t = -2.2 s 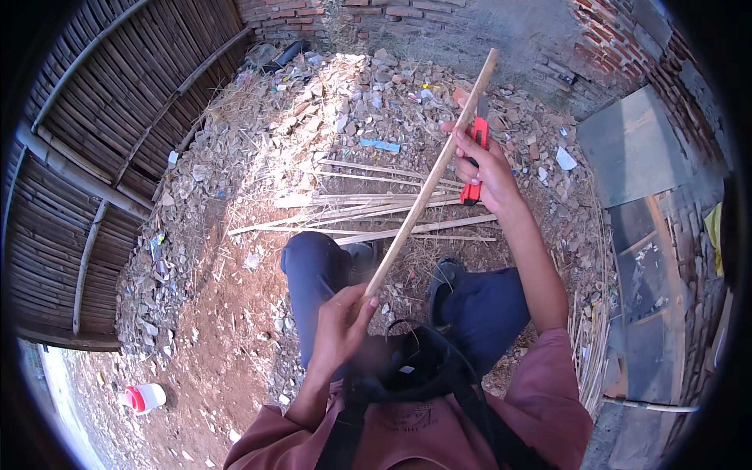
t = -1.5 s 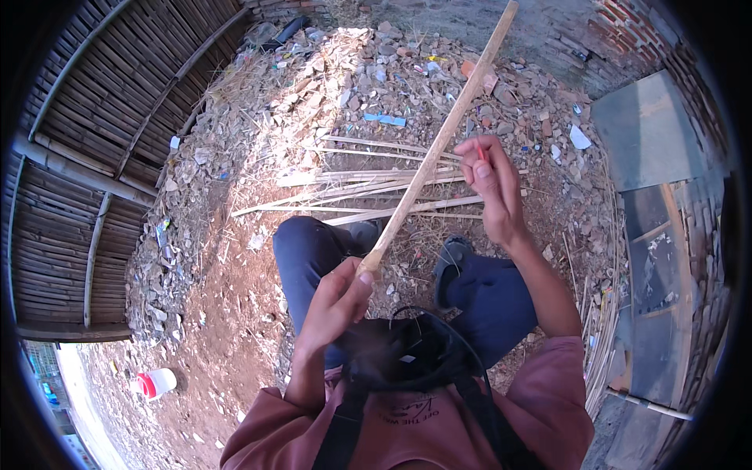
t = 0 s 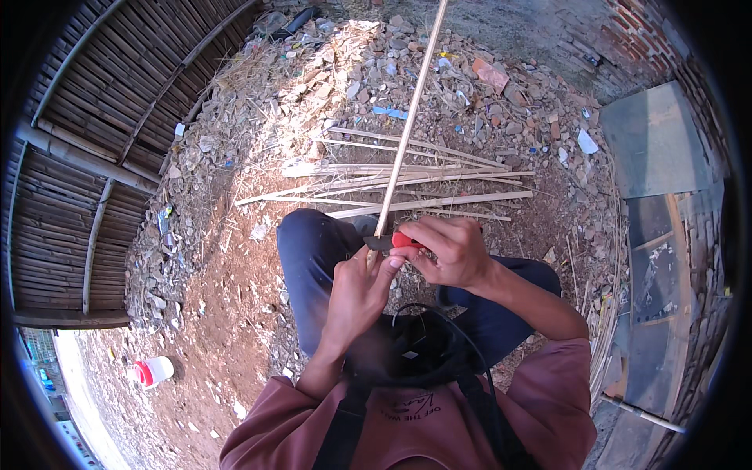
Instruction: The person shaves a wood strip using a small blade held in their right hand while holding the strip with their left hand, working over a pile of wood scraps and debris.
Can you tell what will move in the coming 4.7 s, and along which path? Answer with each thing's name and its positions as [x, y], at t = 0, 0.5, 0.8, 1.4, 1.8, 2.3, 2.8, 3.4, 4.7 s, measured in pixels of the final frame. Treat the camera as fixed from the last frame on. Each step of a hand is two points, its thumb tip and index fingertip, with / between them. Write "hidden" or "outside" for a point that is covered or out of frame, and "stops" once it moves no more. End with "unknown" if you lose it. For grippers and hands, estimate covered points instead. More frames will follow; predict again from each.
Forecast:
long bamboo strip: [411, 117] [405, 115] [410, 122] [410, 137] [412, 140] [414, 182] [449, 210] [384, 150] [433, 115]
red utility knife: [403, 241] [405, 226] [419, 196] [427, 180] [432, 172] [468, 121] [534, 89] [524, 121] [401, 252]
left hand: [400, 257]/[391, 254] [395, 248]/[381, 271] [391, 254]/[376, 279] [385, 274]/[374, 291] [382, 285]/[360, 309] [373, 313]/[353, 333] [370, 333]/[357, 348] [335, 280]/[334, 302] [396, 267]/[368, 241]
right hand: [401, 254]/[405, 233] [398, 238]/[403, 220] [405, 212]/[416, 196] [415, 192]/[423, 179] [421, 181]/[427, 170] [457, 125]/[463, 119] [522, 76]/[524, 79] [510, 120]/[518, 125] [393, 266]/[395, 243]

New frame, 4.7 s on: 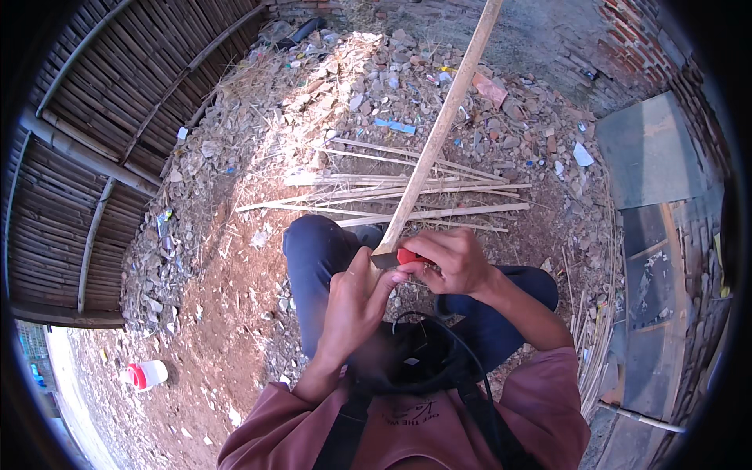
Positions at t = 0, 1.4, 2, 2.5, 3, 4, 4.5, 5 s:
long bamboo strip: [441, 127] [423, 121] [429, 122] [439, 123] [439, 123] [438, 121] [446, 155] [449, 129]
red utility knife: [408, 256] [406, 245] [406, 243] [411, 236] [411, 237] [411, 234] [514, 138] [420, 235]
left hand: [404, 270]/[376, 246] [402, 258]/[380, 261] [402, 254]/[382, 252] [401, 247]/[385, 263] [392, 255]/[384, 254] [389, 260]/[378, 260] [391, 288]/[376, 290] [389, 264]/[376, 270]
right hand: [400, 270]/[403, 247] [400, 256]/[405, 236] [398, 254]/[402, 236] [398, 247]/[406, 226] [400, 248]/[408, 231] [400, 244]/[409, 225] [503, 140]/[503, 137] [409, 248]/[418, 229]

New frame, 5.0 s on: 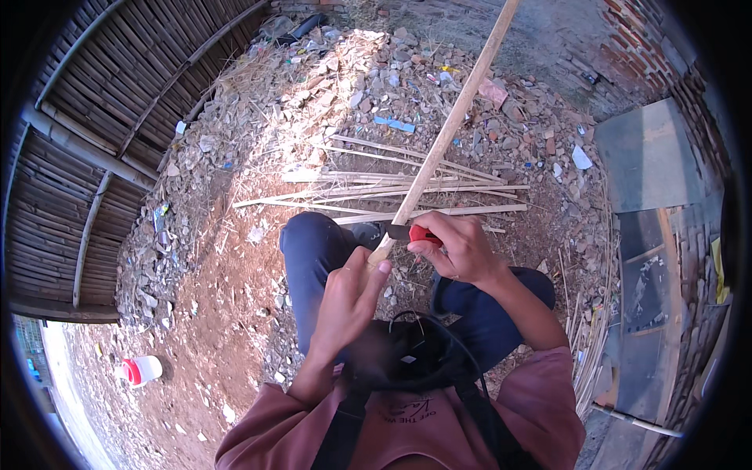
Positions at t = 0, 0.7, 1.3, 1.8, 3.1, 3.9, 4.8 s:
long bamboo strip: [450, 129] [442, 128] [450, 130] [446, 128] [450, 128] [435, 129] [458, 135]
red utility knife: [419, 234] [412, 245] [420, 243] [411, 248] [415, 244] [408, 252] [424, 243]
left hand: [388, 263]/[374, 268] [395, 263]/[387, 269] [394, 267]/[389, 274] [396, 265]/[389, 264] [390, 269]/[378, 270] [392, 271]/[379, 274] [391, 281]/[378, 283]
right hand: [408, 247]/[417, 228] [400, 259]/[415, 241] [407, 256]/[419, 237] [401, 260]/[412, 241] [406, 251]/[418, 236] [395, 267]/[407, 248] [413, 250]/[425, 233]

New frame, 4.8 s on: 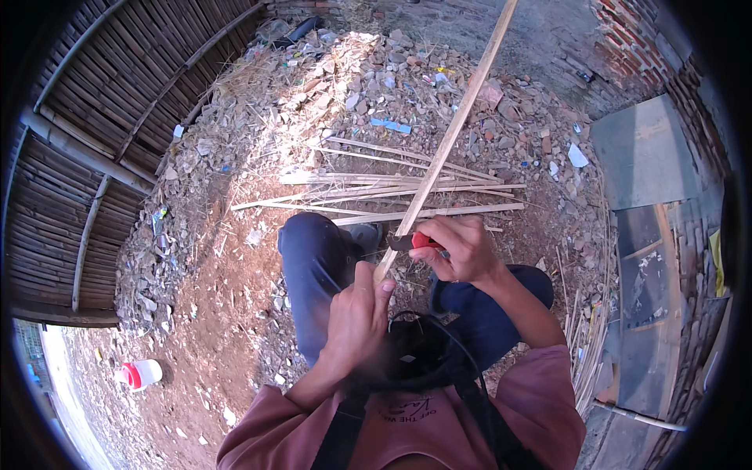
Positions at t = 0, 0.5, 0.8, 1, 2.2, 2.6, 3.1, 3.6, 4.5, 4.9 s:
long bamboo strip: [452, 134] [440, 130] [440, 130] [439, 131] [441, 161] [438, 145] [450, 151] [455, 154] [453, 158] [451, 163]
red utility knife: [421, 241] [405, 253] [407, 249] [411, 242] [532, 140] [494, 153] [502, 155] [505, 154] [507, 153] [524, 148]
left hand: [389, 279]/[376, 282] [388, 272]/[376, 279] [388, 273]/[377, 276] [386, 272]/[377, 276] [365, 291]/[355, 292] stops
right hand: [410, 248]/[422, 231] [395, 266]/[407, 247] [395, 264]/[411, 245] [397, 257]/[413, 240] [532, 103]/[512, 102] [477, 142]/[459, 125] [473, 145]/[467, 143] [477, 144]/[472, 137] [477, 145]/[477, 130] [498, 135]/[499, 119]

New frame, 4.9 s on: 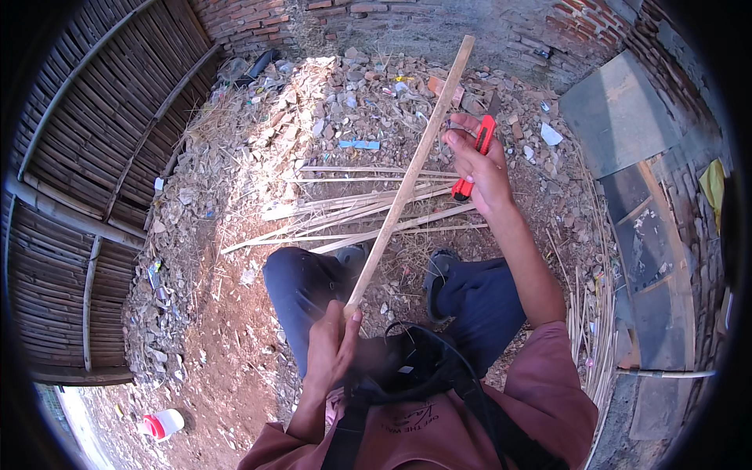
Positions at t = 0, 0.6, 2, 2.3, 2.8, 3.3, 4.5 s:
long bamboo strip: [412, 174] [375, 166] [409, 133] [409, 132] [409, 141] [402, 135] [399, 175]
red utility knife: [481, 143] [443, 160] [395, 222] [395, 223] [407, 206] [392, 228] [426, 171]
left hand: [356, 312]/[346, 320] [345, 313]/[343, 326] [362, 258]/[376, 248] [365, 260]/[373, 246] [364, 261]/[374, 253] [361, 263]/[369, 246] [360, 283]/[365, 274]
right hand: [451, 137]/[451, 120] [420, 158]/[416, 131] [383, 236]/[393, 214] [384, 235]/[394, 215] [393, 219]/[403, 199] [382, 241]/[390, 221] [418, 179]/[424, 166]

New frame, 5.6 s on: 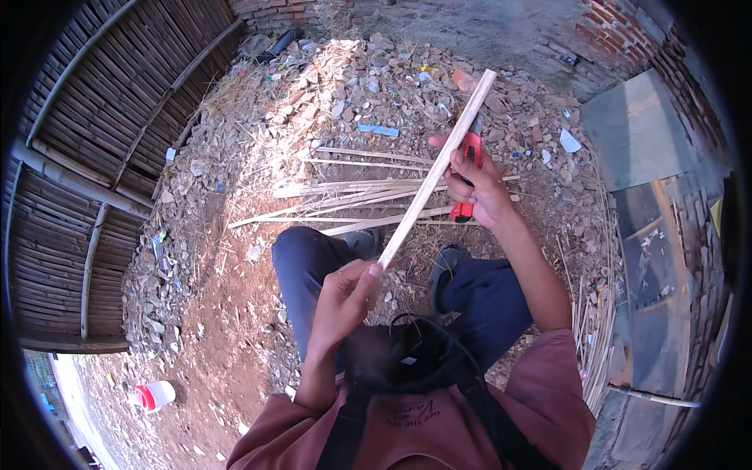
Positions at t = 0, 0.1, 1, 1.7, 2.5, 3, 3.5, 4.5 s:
long bamboo strip: [434, 176] [437, 173] [466, 179] [461, 172] [406, 125] [417, 123] [419, 125] [423, 132]
red utility knife: [470, 162] [473, 160] [519, 146] [518, 146] [392, 236] [392, 237] [398, 233] [430, 185]
left hand: [374, 267]/[389, 265] [378, 266]/[391, 263] [377, 303]/[382, 300] [350, 281]/[375, 292] [367, 258]/[374, 250] [359, 250]/[373, 262] [362, 255]/[372, 241] [362, 266]/[371, 253]
right hand: [457, 150]/[431, 142] [457, 148]/[435, 144] [517, 122]/[496, 115] [533, 120]/[503, 112] [383, 252]/[390, 232] [385, 251]/[392, 230] [388, 247]/[395, 225] [413, 200]/[422, 182]

